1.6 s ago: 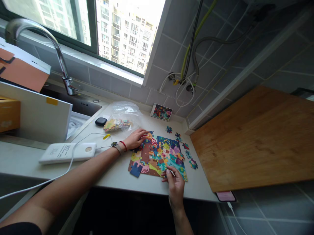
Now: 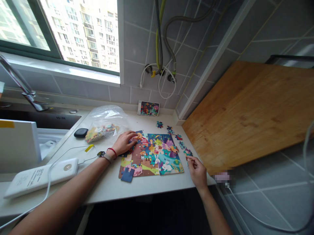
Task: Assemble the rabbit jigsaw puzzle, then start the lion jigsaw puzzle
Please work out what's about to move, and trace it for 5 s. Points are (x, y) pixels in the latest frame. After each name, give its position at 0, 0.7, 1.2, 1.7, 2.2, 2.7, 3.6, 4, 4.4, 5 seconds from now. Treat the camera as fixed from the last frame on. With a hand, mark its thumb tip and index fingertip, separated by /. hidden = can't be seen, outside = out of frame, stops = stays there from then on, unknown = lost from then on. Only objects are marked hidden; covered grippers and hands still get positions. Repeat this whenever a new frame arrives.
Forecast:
left hand: (137, 139)/(138, 136) (134, 137)/(137, 134) (138, 142)/(139, 139) (137, 144)/(138, 133) (139, 147)/(143, 142) (141, 147)/(144, 141) (142, 149)/(145, 140) (134, 138)/(138, 136) (137, 143)/(139, 136) (137, 145)/(138, 136)
right hand: (188, 159)/(186, 157) (166, 128)/(169, 126) (167, 121)/(168, 120) (139, 136)/(139, 135) (144, 133)/(139, 131) (142, 132)/(139, 131) (143, 131)/(140, 131) (142, 131)/(140, 131) (146, 141)/(147, 140) (147, 151)/(148, 150)

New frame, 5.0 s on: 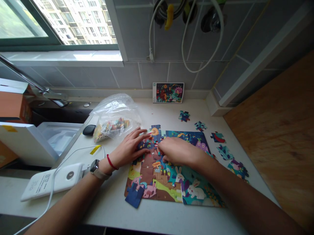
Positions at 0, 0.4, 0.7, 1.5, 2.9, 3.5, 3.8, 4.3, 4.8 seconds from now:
left hand: (149, 150)/(152, 137) (147, 152)/(152, 138) (146, 154)/(152, 138) (152, 155)/(156, 142) (150, 156)/(153, 147) (146, 144)/(152, 137) (137, 136)/(145, 132) (127, 124)/(135, 123) (142, 136)/(145, 138)
right hand: (165, 159)/(165, 157) (163, 162)/(162, 157) (161, 165)/(161, 160) (161, 132)/(155, 125) (160, 133)/(155, 130) (161, 126)/(159, 125) (160, 171)/(162, 166) (158, 186)/(162, 182) (169, 181)/(169, 180)

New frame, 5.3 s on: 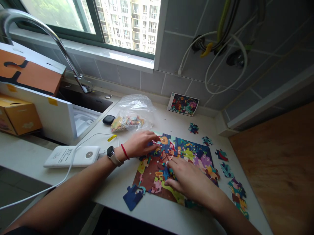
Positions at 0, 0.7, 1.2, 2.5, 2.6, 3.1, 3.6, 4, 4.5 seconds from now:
left hand: (160, 147)/(159, 143) (153, 167)/(153, 149) (151, 162)/(152, 149) (152, 161)/(151, 147) (152, 161)/(151, 147) (152, 159)/(153, 148) (151, 159)/(155, 150) stops
right hand: (168, 181)/(168, 169) (164, 181)/(166, 168) (164, 180)/(165, 167) (162, 180)/(164, 167) (163, 168)/(164, 164) (167, 153)/(163, 144) (168, 153)/(165, 145) (168, 153)/(166, 145) (169, 158)/(166, 152)

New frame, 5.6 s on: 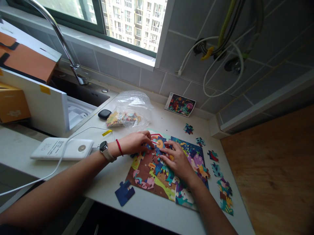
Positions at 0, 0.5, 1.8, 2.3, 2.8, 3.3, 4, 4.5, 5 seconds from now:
left hand: (148, 151)/(154, 148) (148, 150)/(153, 148) (154, 146)/(155, 143) (155, 144)/(157, 145) (161, 153)/(166, 139) (164, 151)/(174, 133) (166, 151)/(174, 136) (167, 152)/(174, 139) (166, 152)/(173, 140)
right hand: (161, 155)/(159, 150) (161, 155)/(156, 151) (164, 150)/(164, 142) (172, 148)/(173, 140) stops

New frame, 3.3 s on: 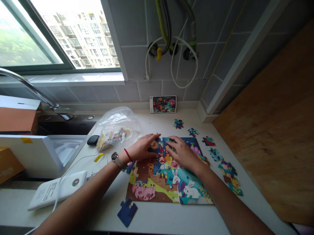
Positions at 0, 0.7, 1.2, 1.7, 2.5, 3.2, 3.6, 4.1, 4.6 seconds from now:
left hand: (158, 156)/(162, 135) (159, 155)/(163, 137) (160, 156)/(163, 140) (160, 156)/(163, 141) (159, 156)/(162, 146) (160, 156)/(162, 147) (160, 155)/(162, 147) (157, 151)/(161, 150) (157, 151)/(158, 135)
right hand: (167, 148)/(164, 142) (168, 148)/(164, 143) (167, 149)/(164, 143) (166, 150)/(163, 143) (165, 154)/(165, 154) (165, 155)/(166, 152) (165, 155)/(163, 154) (165, 154)/(163, 155) (167, 151)/(163, 150)

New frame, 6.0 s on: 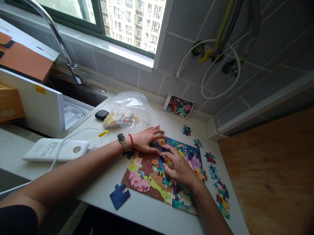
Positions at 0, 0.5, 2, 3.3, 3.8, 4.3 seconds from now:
dark blue puzzle piece with red pattern: (128, 154) (128, 154) (128, 154) (128, 154) (128, 154) (136, 147)
left hand: (158, 154)/(166, 140) (157, 154)/(166, 140) (157, 153)/(164, 140) (160, 123)/(164, 126) (117, 195)/(126, 175) (132, 158)/(136, 148)
right hand: (166, 164)/(158, 157) (162, 164)/(163, 159) (159, 165)/(158, 155) (181, 143)/(177, 143) (180, 144)/(176, 143) (177, 145)/(173, 144)

